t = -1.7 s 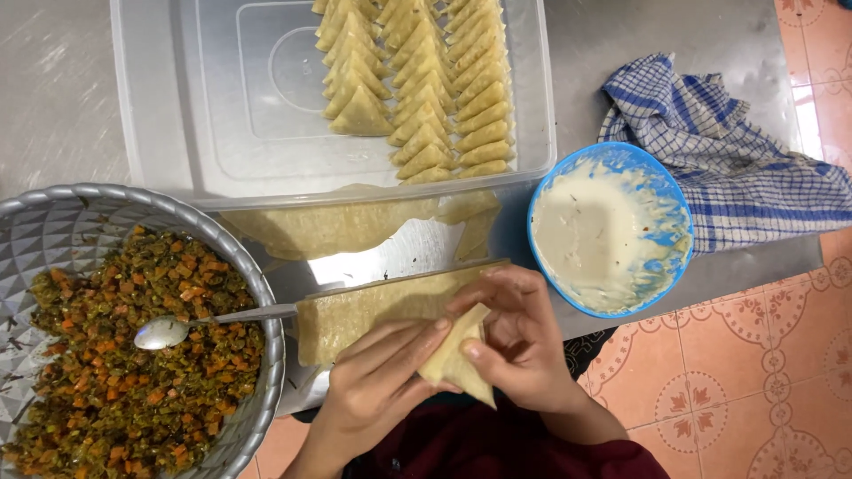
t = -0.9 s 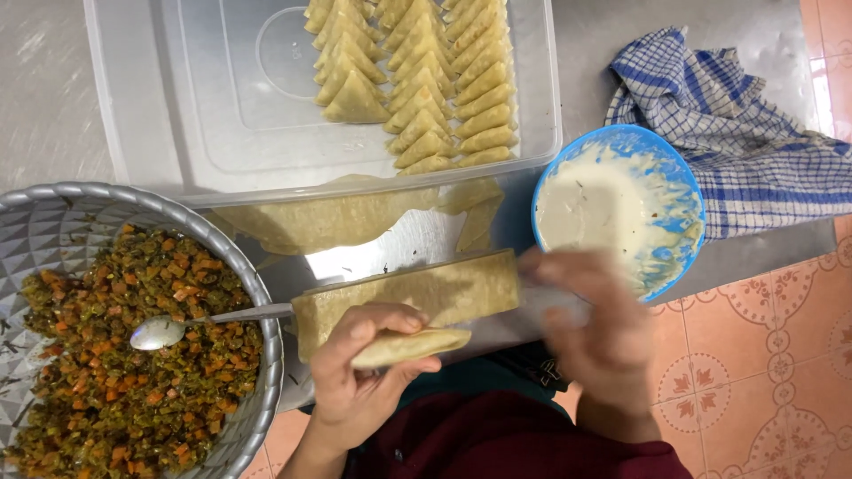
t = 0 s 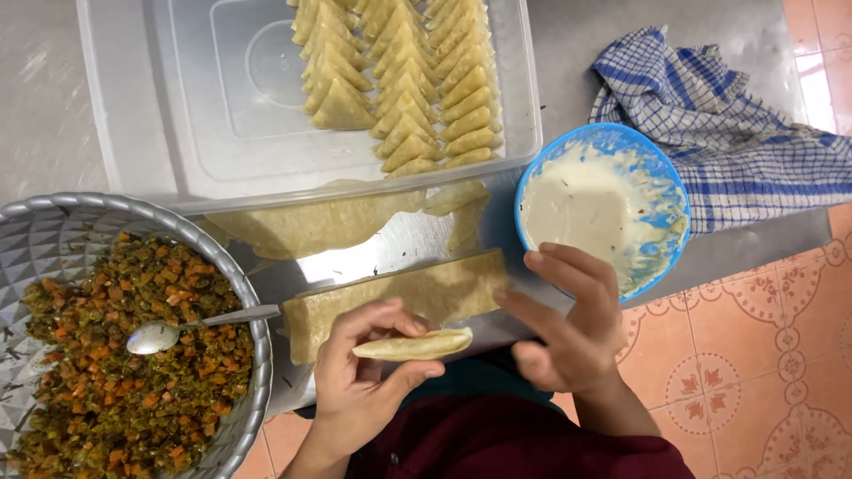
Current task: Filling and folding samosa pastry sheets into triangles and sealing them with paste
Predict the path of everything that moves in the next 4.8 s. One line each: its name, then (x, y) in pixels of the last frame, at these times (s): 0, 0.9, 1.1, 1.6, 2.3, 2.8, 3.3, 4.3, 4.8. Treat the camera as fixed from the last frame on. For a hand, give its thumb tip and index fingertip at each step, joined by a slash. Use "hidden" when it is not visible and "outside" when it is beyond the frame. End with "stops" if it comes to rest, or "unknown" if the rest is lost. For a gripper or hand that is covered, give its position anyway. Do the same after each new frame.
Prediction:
folded triangular samosa: (413, 346) (404, 326) (403, 335) (412, 374) (422, 358) (410, 341) (408, 334) (410, 157) (315, 126)
left hand: (439, 367)/(392, 303) (429, 343)/(384, 292) (428, 350)/(366, 293) (433, 401)/(397, 357) (418, 371)/(418, 368) (406, 348)/(398, 337) (432, 353)/(388, 311) (362, 321)/(362, 295) (354, 312)/(354, 296)
right hand: (523, 349)/(499, 298) (469, 343)/(452, 317) (526, 310)/(517, 267) (647, 282)/(610, 261) (476, 345)/(452, 319) (486, 369)/(445, 361) (455, 336)/(456, 303) (401, 182)/(425, 126) (325, 118)/(277, 92)

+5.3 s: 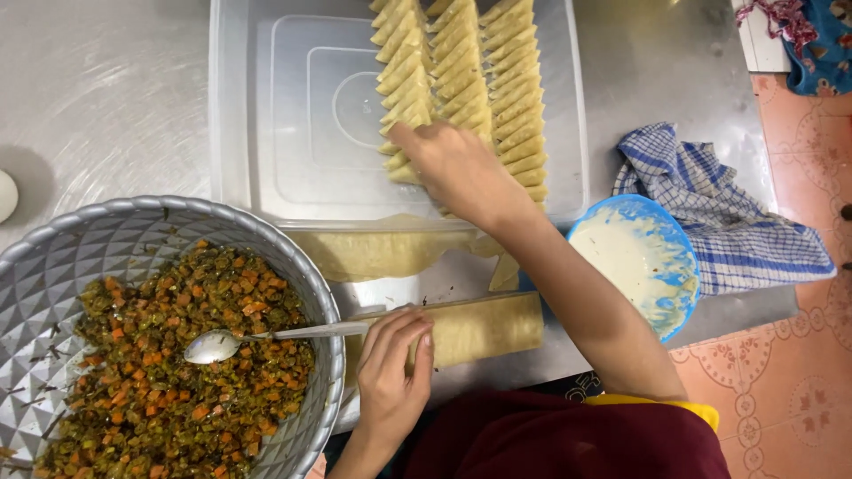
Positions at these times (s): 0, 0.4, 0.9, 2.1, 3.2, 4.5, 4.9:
samosa pastry sheet: (450, 333) (450, 333) (440, 336) (471, 431) (499, 376) outside outside
metal spoon: (273, 335) (273, 335) (273, 335) (273, 335) (273, 335) (273, 335) (258, 346)
left hand: (424, 335)/(430, 326) (500, 343)/(481, 300) (544, 349)/(528, 288) (453, 448)/(459, 451) (497, 367)/(486, 363) outside/(412, 474) outside/(306, 443)
right hand: (445, 155)/(406, 148) (506, 223)/(497, 187) (558, 352)/(566, 334) (574, 453)/(604, 376) (531, 362)/(539, 347) outside (307, 345)/(240, 350)

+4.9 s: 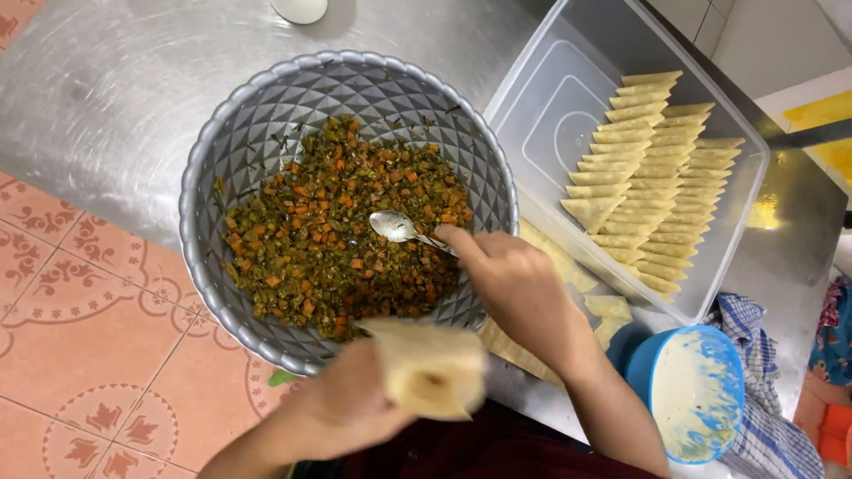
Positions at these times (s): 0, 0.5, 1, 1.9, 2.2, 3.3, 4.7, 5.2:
samosa pastry sheet: (429, 369) (274, 274) (279, 266) (393, 265) (377, 256) (340, 259) (331, 247) (490, 298)
metal spoon: (426, 239) (405, 193) (421, 250) (465, 260) (457, 261) (450, 227) (430, 240) (445, 249)
left hand: (446, 402)/(455, 334) (349, 287)/(335, 261) (346, 277)/(334, 256) (418, 309)/(414, 265) (405, 300)/(398, 250) (350, 282)/(363, 247) (357, 284)/(355, 255) (469, 336)/(469, 280)
right hand: (487, 263)/(450, 231) (444, 209)/(417, 198) (454, 253)/(452, 234) (524, 298)/(549, 320) (516, 304)/(542, 315) (525, 258)/(493, 246) (464, 261)/(472, 244) (515, 338)/(499, 317)

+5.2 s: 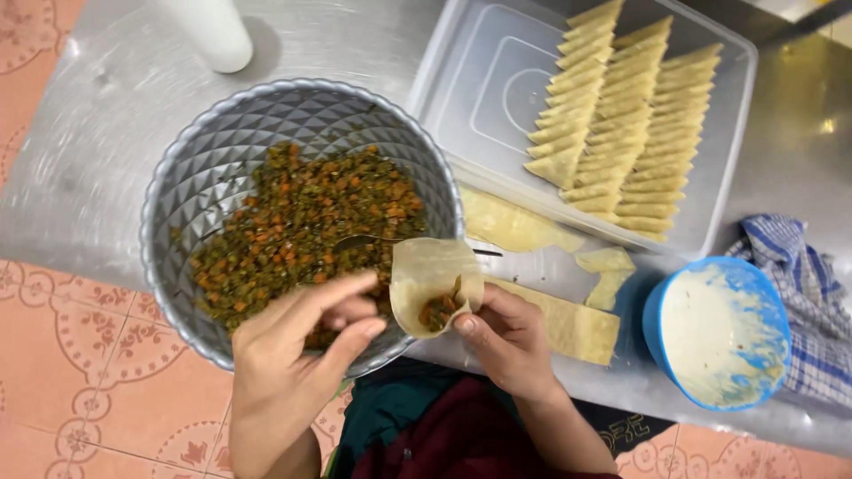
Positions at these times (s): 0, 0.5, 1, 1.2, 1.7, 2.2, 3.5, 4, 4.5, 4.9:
samosa pastry sheet: (434, 285) (571, 310) (600, 315) (607, 304) (586, 307) (580, 305) (610, 388) (609, 363) (607, 346) (606, 342)
left hand: (397, 326)/(384, 274) (571, 364)/(590, 339) (597, 335)/(610, 324) (605, 330)/(611, 327) (591, 348)/(570, 302) (593, 356)/(612, 318) (583, 386)/(605, 383) (617, 408)/(603, 358) (596, 338)/(603, 322) (632, 351)/(636, 318)
right hand: (462, 319)/(450, 301) (574, 354)/(552, 335) (596, 340)/(590, 313) (601, 344)/(592, 318) (590, 339)/(593, 323) (607, 329)/(624, 285) (628, 348)/(629, 313) (613, 375)/(646, 342) (594, 369)/(639, 337) (589, 360)/(631, 335)

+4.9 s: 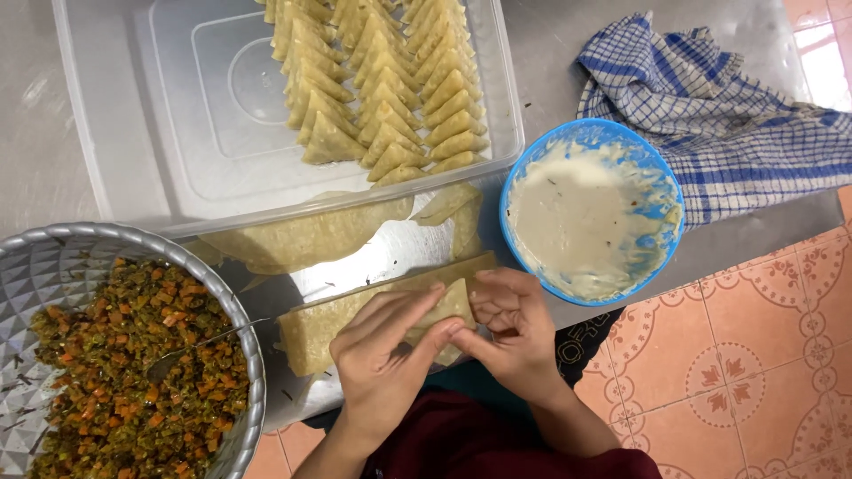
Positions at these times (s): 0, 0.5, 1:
samosa pastry sheet: (445, 317) (445, 348) (400, 301)
left hand: (460, 321)/(439, 290) (443, 365)/(440, 324) (410, 329)/(393, 291)
right hand: (453, 332)/(484, 280) (492, 341)/(495, 282) (705, 237)/(624, 227)

